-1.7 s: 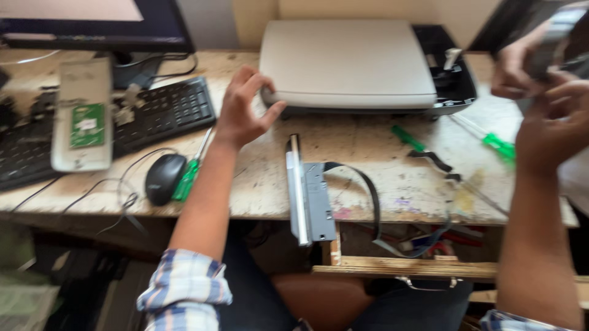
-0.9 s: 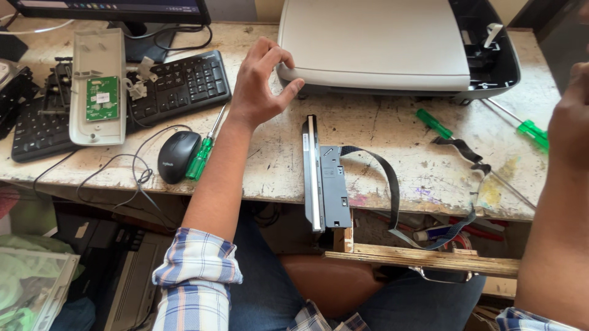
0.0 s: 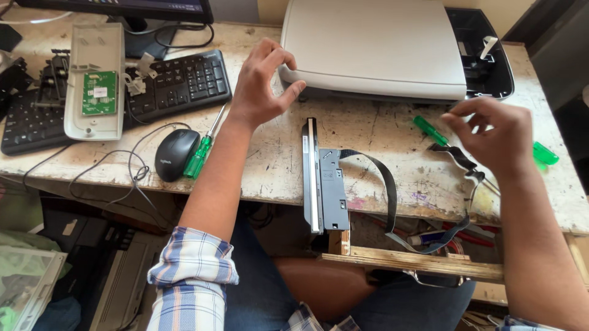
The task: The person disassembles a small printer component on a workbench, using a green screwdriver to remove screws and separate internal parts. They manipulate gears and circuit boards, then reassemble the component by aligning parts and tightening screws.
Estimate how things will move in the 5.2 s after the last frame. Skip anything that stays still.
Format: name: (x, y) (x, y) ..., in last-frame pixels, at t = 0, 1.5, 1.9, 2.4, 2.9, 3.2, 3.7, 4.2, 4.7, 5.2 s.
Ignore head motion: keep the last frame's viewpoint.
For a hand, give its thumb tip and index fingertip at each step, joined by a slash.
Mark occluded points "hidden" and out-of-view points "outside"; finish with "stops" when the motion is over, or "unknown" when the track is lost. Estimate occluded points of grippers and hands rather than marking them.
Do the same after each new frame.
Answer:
black scanner head assembly with ribbon cable: (326, 182) (364, 134) (353, 154) (348, 160) (349, 164) (351, 165) (347, 169) stops
long thin green screwdriver: (453, 150) (453, 150) (453, 150) (453, 150) (453, 150) (453, 150) (450, 143) (469, 127) (458, 76) (447, 66)
left hand: (304, 85)/(292, 73) (321, 93)/(307, 91) (342, 125)/(325, 119) (341, 178)/(339, 141) (342, 179)/(343, 140) (346, 179)/(349, 141) (360, 149)/(350, 143) (357, 140)/(352, 141) (356, 139)/(356, 140) (357, 146)/(372, 145)
right hand: (446, 115)/(453, 119) (376, 165)/(382, 104) (368, 181)/(372, 132) (364, 188)/(368, 141) (365, 194)/(367, 139) (404, 170)/(409, 142) (434, 148)/(436, 131) (450, 127)/(448, 96) (480, 68)/(514, 13) (475, 52)/(494, 25)

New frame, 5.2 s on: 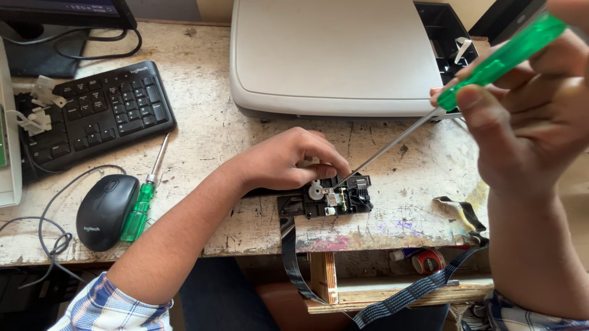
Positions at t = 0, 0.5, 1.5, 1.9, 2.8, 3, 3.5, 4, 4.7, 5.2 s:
black scanner head assembly with ribbon cable: (322, 197) (320, 197) (320, 196) (319, 196) (318, 198) (319, 191) (318, 185) stops
long thin green screwdriver: (444, 107) (427, 108) (420, 108) (423, 112) (440, 112) (454, 130) (419, 147) (389, 154) (360, 160) (360, 160)
left hand: (333, 176)/(349, 173) (336, 188)/(345, 179) (333, 187)/(343, 179) (333, 188)/(343, 179) (335, 187)/(336, 180) (331, 177)/(331, 174) (326, 152)/(321, 150) (313, 153)/(301, 156) (307, 149)/(298, 154) (308, 150)/(297, 155)
right hand: (473, 88)/(496, 57) (451, 90)/(506, 34) (443, 102)/(513, 44) (454, 97)/(522, 33) (483, 95)/(521, 33) (490, 124)/(501, 93) (441, 154)/(439, 140) (416, 161)/(407, 147) (427, 242)/(409, 217) (470, 286)/(447, 263)

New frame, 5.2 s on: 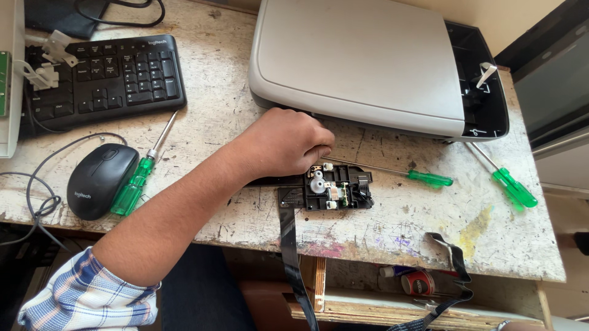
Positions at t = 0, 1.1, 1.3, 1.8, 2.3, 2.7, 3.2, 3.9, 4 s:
left hand: (326, 153)/(313, 156) (316, 155)/(319, 157) (313, 153)/(318, 155) (318, 154)/(322, 152) (320, 154)/(322, 152) (319, 156)/(320, 153) (318, 155)/(321, 151) stops
right hand: (474, 316)/(454, 289) (384, 185)/(387, 173) (379, 194)/(377, 170) (377, 187)/(370, 178) (365, 182)/(373, 177) (366, 179)/(375, 176) (368, 176)/(373, 174) (369, 186)/(369, 176) (368, 187)/(369, 176)

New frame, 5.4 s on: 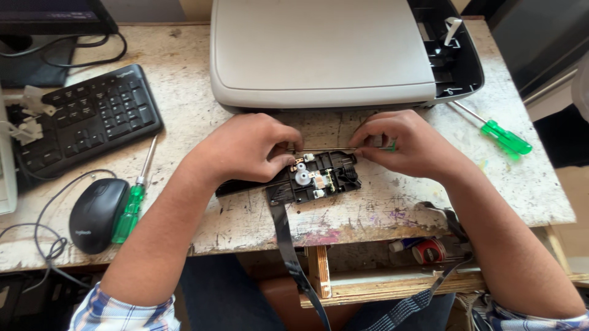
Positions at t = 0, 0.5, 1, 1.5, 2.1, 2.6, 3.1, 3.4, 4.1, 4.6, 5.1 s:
long thin green screwdriver: (354, 149) (353, 149) (356, 144) (381, 136) (450, 141) (491, 76) (362, 138) (358, 140) stops
thick-handled green screwdriver: (492, 129) (492, 129) (492, 129) (492, 129) (492, 129) (492, 129) (492, 129) (492, 129) (492, 129) (513, 103) (579, 85)
left hand: (288, 163)/(296, 151) (292, 163)/(296, 148) (295, 163)/(297, 151) (294, 165)/(288, 157) (295, 166)/(290, 157) (294, 167)/(289, 158) (296, 166)/(280, 159) (296, 168)/(280, 163) (297, 168)/(282, 161) (298, 171)/(282, 164) (301, 175)/(290, 169)
right hand: (356, 157)/(353, 146) (358, 154)/(358, 146) (363, 146)/(355, 136) (387, 146)/(386, 139) (443, 123)/(428, 112) (475, 86)/(464, 121) (376, 147)/(381, 144) (371, 145)/(374, 138) (497, 99)/(498, 105) (514, 93)/(506, 87) (565, 38)/(540, 46)

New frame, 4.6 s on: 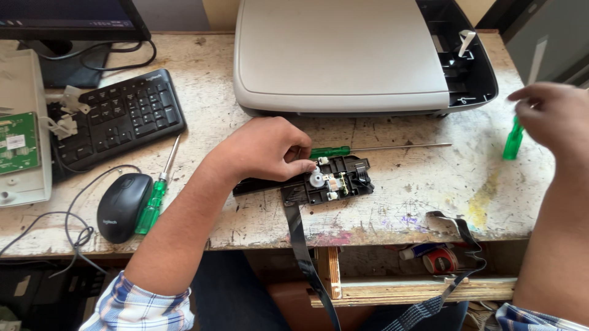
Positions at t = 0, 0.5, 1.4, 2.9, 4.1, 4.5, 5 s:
thick-handled green screwdriver: (523, 115) (583, 96) (378, 125) (368, 129) (321, 74) (346, 91) (334, 104)
left hand: (311, 172)/(295, 164) (313, 176)/(303, 169) (319, 203)/(306, 168) (313, 205)/(306, 167) (315, 217)/(315, 167) (317, 227)/(318, 161) (317, 229)/(322, 158)
right hand: (525, 106)/(518, 100) (574, 54)/(550, 60) (371, 151)/(353, 152) (351, 157)/(359, 148) (399, 131)/(412, 58) (360, 131)/(376, 69) (339, 141)/(342, 87)

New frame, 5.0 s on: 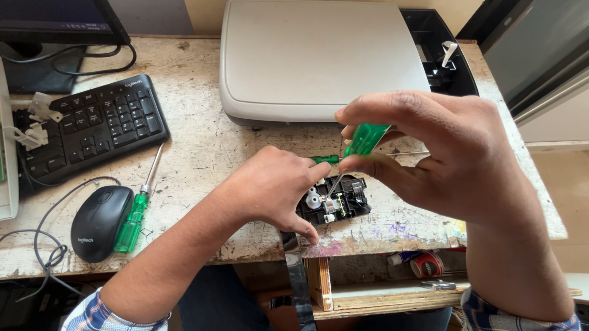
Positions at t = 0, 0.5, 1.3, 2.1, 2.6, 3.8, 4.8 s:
thick-handled green screwdriver: (357, 152) (355, 153) (359, 155) (363, 162) (364, 162) (351, 175) (354, 168)
left hand: (314, 249)/(317, 174) (313, 247)/(317, 173) (314, 241)/(317, 173) (315, 237)/(314, 178) stops
right hand: (343, 168)/(348, 114) (340, 172)/(351, 123) (370, 146)/(347, 117) (382, 172)/(360, 134) (375, 168)/(371, 137) (419, 151)/(379, 148) (366, 172)/(364, 128)

